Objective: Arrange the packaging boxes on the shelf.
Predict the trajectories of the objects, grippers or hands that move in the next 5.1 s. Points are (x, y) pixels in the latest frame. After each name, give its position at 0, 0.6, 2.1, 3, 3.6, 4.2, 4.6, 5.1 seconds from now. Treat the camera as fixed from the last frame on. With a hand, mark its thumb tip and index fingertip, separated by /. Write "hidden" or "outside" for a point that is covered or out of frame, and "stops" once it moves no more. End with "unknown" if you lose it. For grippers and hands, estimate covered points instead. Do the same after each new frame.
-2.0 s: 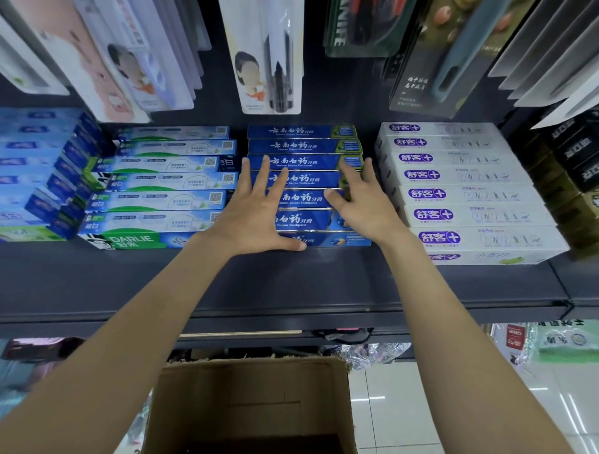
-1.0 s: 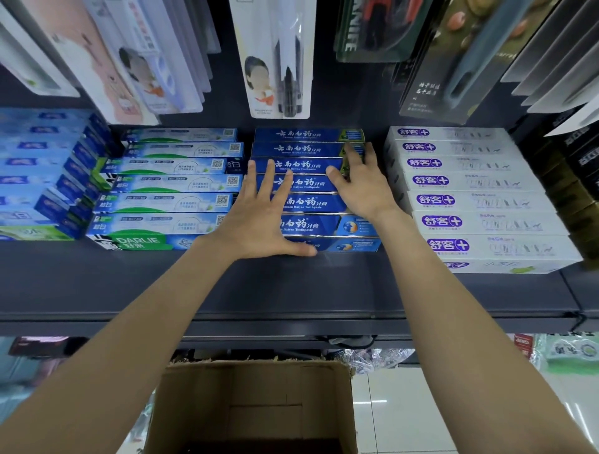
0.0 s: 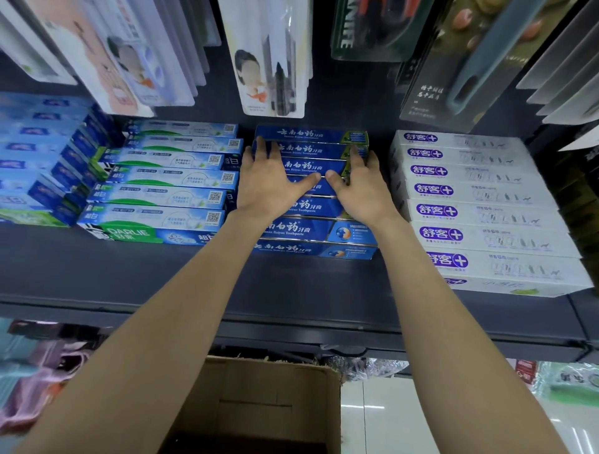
stack of green and blue Darlie toothpaste boxes: (164, 183) (164, 183) (169, 178) (188, 178) (181, 180) (153, 177) (157, 177) (158, 180)
stack of dark blue toothpaste boxes: (312, 190) (324, 188) stops
left hand: (317, 172)/(272, 139) (183, 196)/(195, 177) (166, 232)/(162, 152) (171, 157)/(151, 121) (161, 153)/(146, 121) (137, 225)/(126, 176) (148, 225)/(136, 174) (141, 226)/(128, 175)
right hand: (328, 168)/(352, 144) (298, 245)/(299, 213) (168, 158)/(205, 134) (184, 155)/(212, 130) (192, 169)/(209, 140) (159, 223)/(193, 191) (165, 228)/(198, 192) (161, 232)/(189, 188)

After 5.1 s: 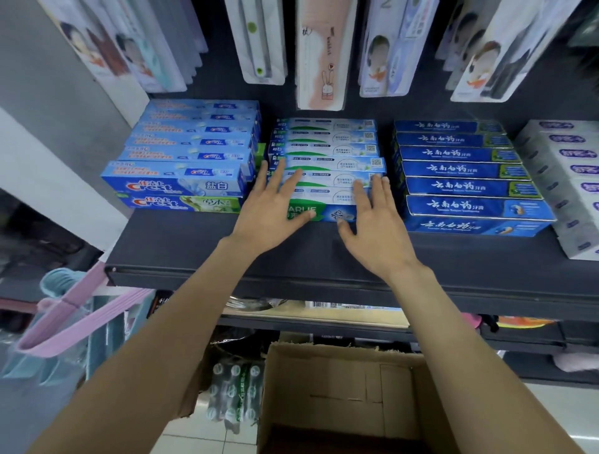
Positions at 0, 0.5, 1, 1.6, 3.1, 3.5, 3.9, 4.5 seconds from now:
left hand: (313, 209)/(297, 165) (312, 209)/(298, 165) (314, 209)/(297, 165) (190, 216)/(176, 144) (140, 122)/(152, 109) (89, 113)/(119, 116) (132, 162)/(122, 138) (139, 162)/(132, 139)
right hand: (340, 213)/(362, 174) (345, 183)/(366, 159) (347, 184)/(362, 161) (235, 149)/(260, 134) (218, 128)/(253, 102) (214, 98)/(246, 111) (215, 146)/(245, 133) (228, 148)/(248, 137)

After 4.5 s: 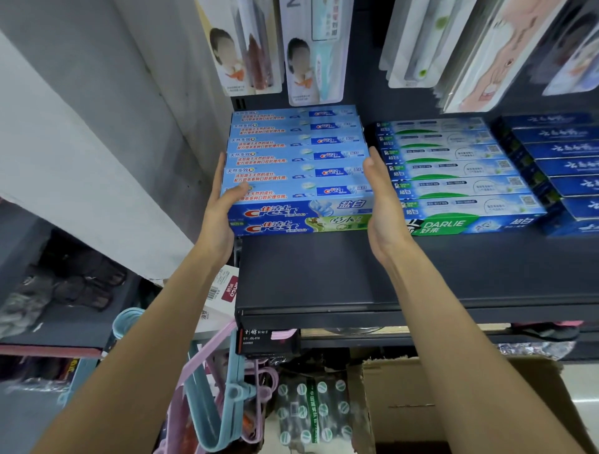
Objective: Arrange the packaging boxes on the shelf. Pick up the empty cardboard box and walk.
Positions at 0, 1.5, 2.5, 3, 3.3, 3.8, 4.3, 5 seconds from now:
empty brown cardboard box: (426, 410) (426, 410) (433, 392) (428, 422) outside outside hidden outside
left hand: (249, 185)/(233, 160) (260, 208)/(208, 168) outside outside outside unknown
right hand: (362, 163)/(367, 147) (338, 196)/(371, 154) outside outside outside outside unknown

